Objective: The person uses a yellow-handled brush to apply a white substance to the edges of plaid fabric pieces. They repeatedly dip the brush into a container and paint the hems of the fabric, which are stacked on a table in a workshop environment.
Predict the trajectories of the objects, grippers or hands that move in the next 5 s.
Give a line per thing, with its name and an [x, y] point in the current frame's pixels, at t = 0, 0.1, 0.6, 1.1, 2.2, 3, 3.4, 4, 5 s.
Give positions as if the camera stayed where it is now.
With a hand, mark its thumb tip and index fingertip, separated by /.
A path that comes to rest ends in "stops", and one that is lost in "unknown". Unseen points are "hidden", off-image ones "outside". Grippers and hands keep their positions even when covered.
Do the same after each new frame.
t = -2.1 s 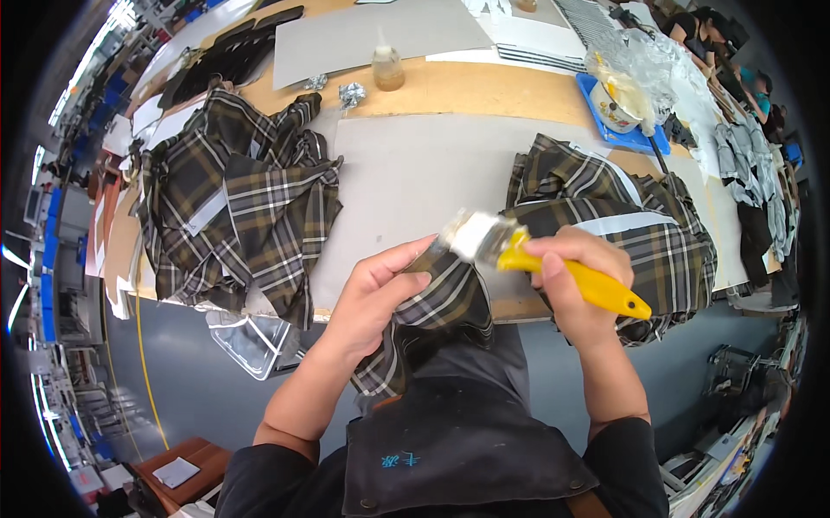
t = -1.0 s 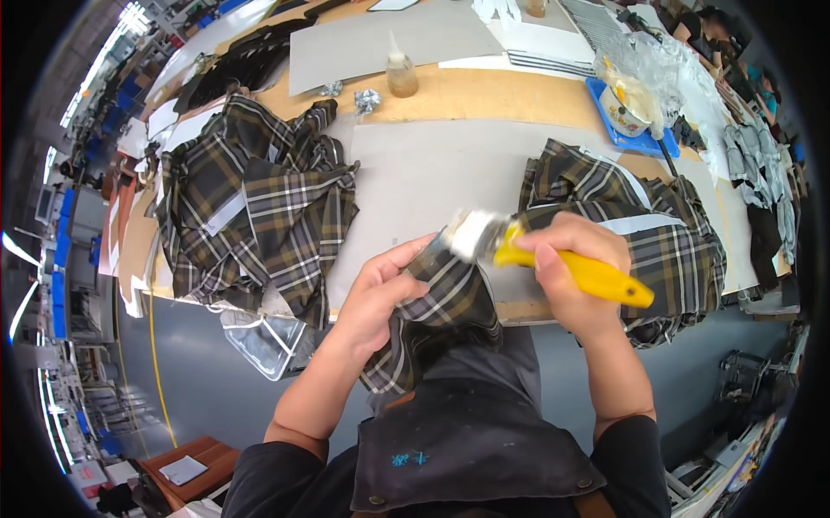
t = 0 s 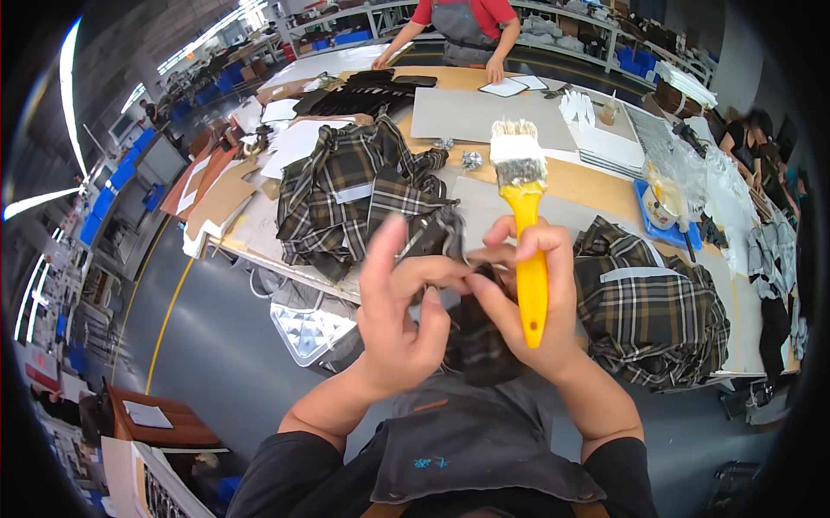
yellow-handled brush: [527, 227] [533, 232] [554, 224] [571, 239] [561, 253] [571, 250] [575, 262] [583, 275] [728, 320]
plaid fabric piece: [473, 304] [474, 310] [504, 339] [496, 336] [483, 339] [482, 341] [476, 333] [475, 337] [604, 297]
left hand: [448, 308]/[394, 222] [442, 289]/[378, 220] [509, 268]/[515, 248] [504, 245]/[499, 225] [496, 254]/[500, 233] [487, 260]/[497, 242] [487, 261]/[491, 238] [493, 277]/[502, 252] [653, 182]/[645, 184]
right hand: [475, 285]/[514, 254] [499, 283]/[530, 258] [534, 262]/[553, 238] [586, 245]/[568, 245] [562, 252]/[555, 250] [574, 249]/[561, 251] [577, 264]/[564, 266] [590, 279]/[576, 280] [713, 310]/[732, 313]

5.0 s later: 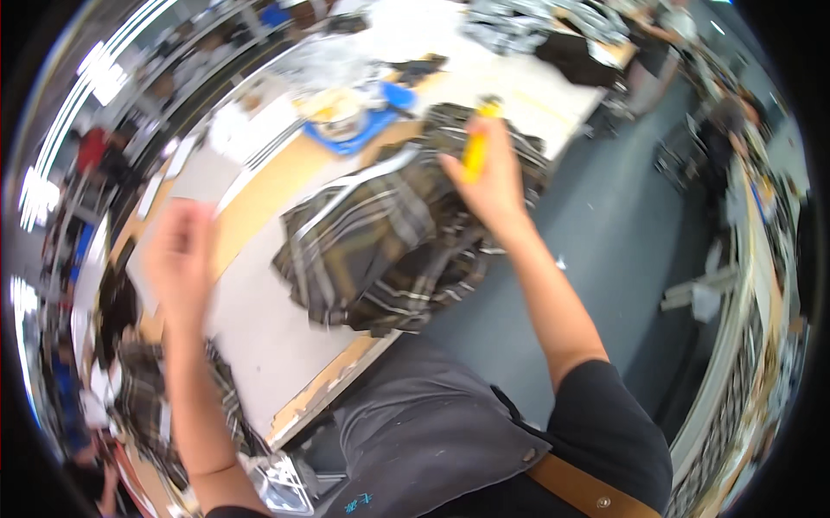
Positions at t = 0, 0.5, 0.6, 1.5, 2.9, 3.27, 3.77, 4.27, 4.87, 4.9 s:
yellow-handled brush: [479, 142] [287, 257] [266, 292] [257, 349] [221, 378] [244, 351] [249, 325] [247, 341] [259, 351] [255, 358]
plaid fabric piece: [205, 403] [205, 403] [205, 403] [216, 391] [251, 436] [273, 416] [281, 405] [291, 411] [289, 395] [290, 397]
left hand: [206, 210]/[205, 221] [251, 323]/[279, 314] [254, 343]/[270, 330] [182, 399]/[173, 404] [217, 432]/[205, 421] [239, 407]/[231, 398] [237, 397]/[228, 384] [230, 394]/[220, 384] [250, 382]/[236, 368] [252, 382]/[237, 367]
right hand: [448, 158]/[473, 133] [288, 320]/[294, 294] [271, 338]/[270, 322] [268, 382]/[262, 369] [243, 413]/[228, 397] [263, 388]/[248, 367] [262, 366]/[254, 347] [257, 371]/[251, 356] [260, 358]/[252, 353] [257, 363]/[250, 361]

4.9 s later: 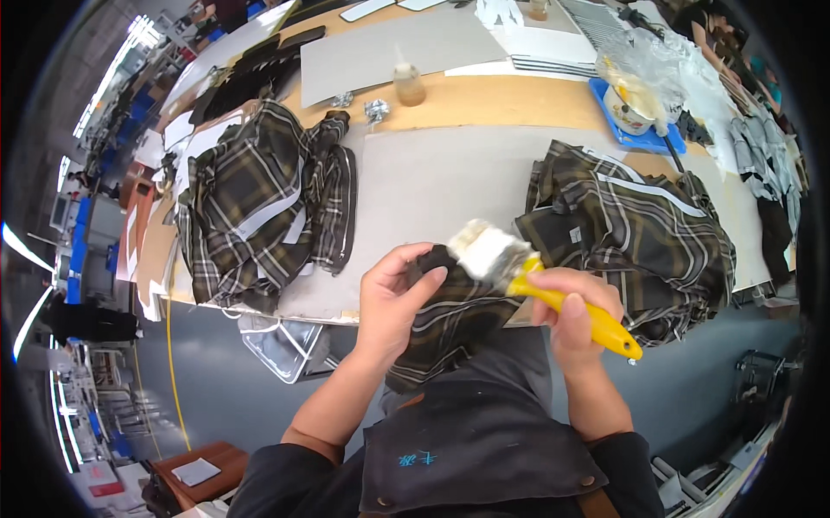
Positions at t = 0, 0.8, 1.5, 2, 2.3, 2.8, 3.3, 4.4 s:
yellow-handled brush: [541, 285] [517, 281] [525, 271] [509, 272] [506, 259] [509, 263] [494, 275] [458, 245]
plaid fabric piece: [447, 313] [430, 334] [445, 313] [440, 315] [439, 311] [437, 323] [428, 322] [376, 342]
left hand: [440, 276]/[434, 247] [410, 272]/[404, 243] [430, 277]/[425, 248] [410, 269]/[404, 241] [409, 272]/[405, 247] [406, 280]/[405, 256] [388, 283]/[388, 256] [367, 301]/[360, 284]
right hand: [545, 295]/[522, 280] [503, 281]/[494, 271] [524, 270]/[507, 269] [517, 268]/[496, 270] [497, 257]/[480, 260] [509, 253]/[489, 261] [489, 269]/[476, 271] [397, 314]/[443, 274]

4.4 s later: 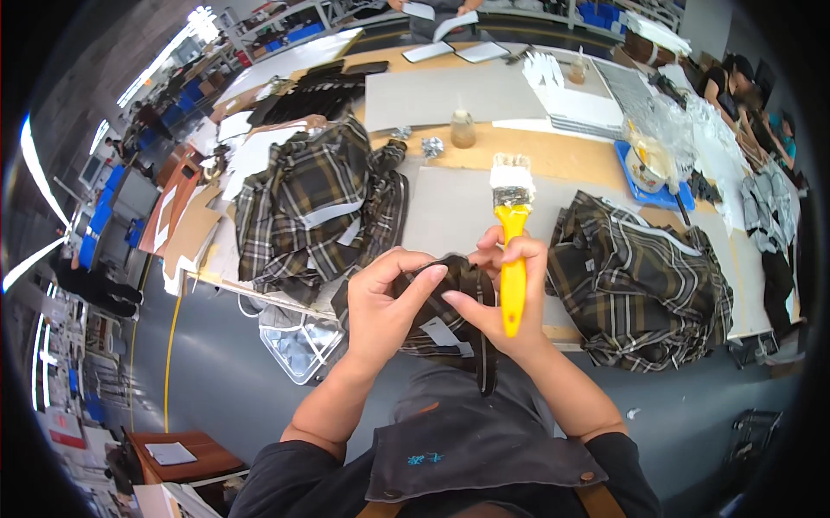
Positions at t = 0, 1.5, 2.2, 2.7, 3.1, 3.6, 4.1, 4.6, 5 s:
yellow-handled brush: [514, 240] [537, 256] [531, 238] [555, 217] [554, 258] [517, 297] [506, 264] [538, 247] [536, 240]
plaid fabric piece: [434, 313] [459, 296] [463, 294] [454, 266] [468, 255] [457, 256] [436, 327] [451, 304] [455, 295]
left hand: [436, 276]/[432, 263] [449, 263]/[462, 226] [449, 266]/[462, 231] [456, 204]/[457, 158] [478, 273]/[469, 280] [464, 312]/[468, 301] [448, 257]/[451, 246] [444, 240]/[463, 227] [440, 236]/[466, 222]
right hand: [458, 290]/[502, 257] [533, 249]/[523, 248] [527, 241]/[520, 242] [553, 212]/[545, 206] [553, 264]/[547, 246] [491, 322]/[516, 305] [485, 284]/[499, 268] [540, 245]/[531, 238] [539, 233]/[528, 230]

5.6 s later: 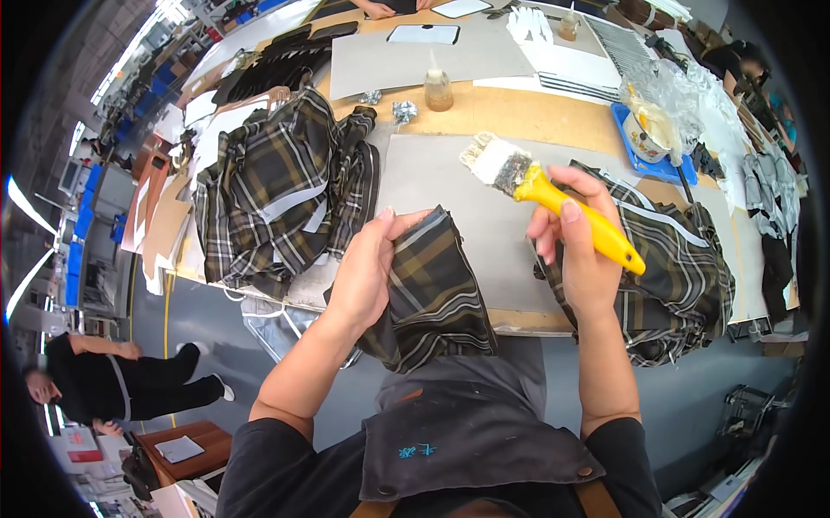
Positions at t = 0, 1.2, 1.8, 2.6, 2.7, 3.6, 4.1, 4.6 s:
yellow-handled brush: [551, 199] [424, 201] [478, 200] [510, 251] [514, 236] [518, 241] [496, 254] [519, 232]
plaid fabric piece: [428, 295] [383, 312] [421, 307] [449, 300] [449, 296] [440, 301] [432, 307] [418, 359]
left hand: [390, 209]/[434, 216] [302, 265]/[308, 182] [413, 262]/[405, 221] [429, 240]/[422, 205] [424, 237]/[416, 205] [416, 250]/[415, 217] [407, 254]/[407, 218] [365, 319]/[393, 246]
right hand: [560, 202]/[540, 207] [360, 282]/[401, 234] [468, 241]/[484, 217] [515, 252]/[495, 250] [514, 243]/[497, 240] [510, 242]/[498, 234] [500, 260]/[487, 254] [450, 330]/[509, 277]

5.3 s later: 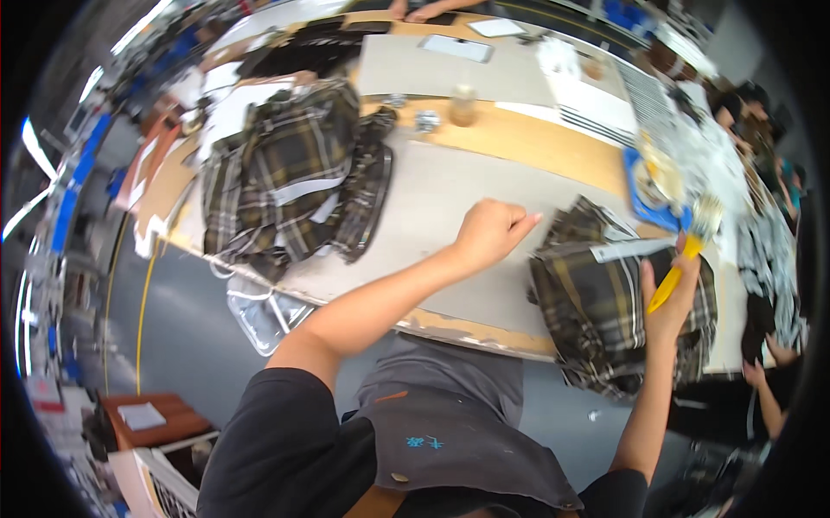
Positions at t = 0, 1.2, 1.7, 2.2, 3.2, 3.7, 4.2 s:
yellow-handled brush: [686, 255] [574, 216] [531, 242] [517, 259] [530, 273] [543, 268] [514, 287]
plaid fabric piece: [616, 304] [635, 301] stops
plaid fabric piece: [292, 172] [411, 234] [420, 278] [429, 304] [426, 291] [427, 295] [424, 300]
left hand: [531, 216]/[510, 225] [322, 220]/[291, 232] [367, 232]/[370, 210] [455, 271]/[462, 256] [423, 250]/[451, 227] [419, 252]/[452, 234] [421, 227]/[454, 228]
right hand: [652, 265]/[675, 261] [496, 232]/[570, 218] [459, 280]/[517, 263] [485, 281]/[513, 269] [531, 270]/[519, 264] [532, 267]/[522, 262] [510, 290]/[504, 283]

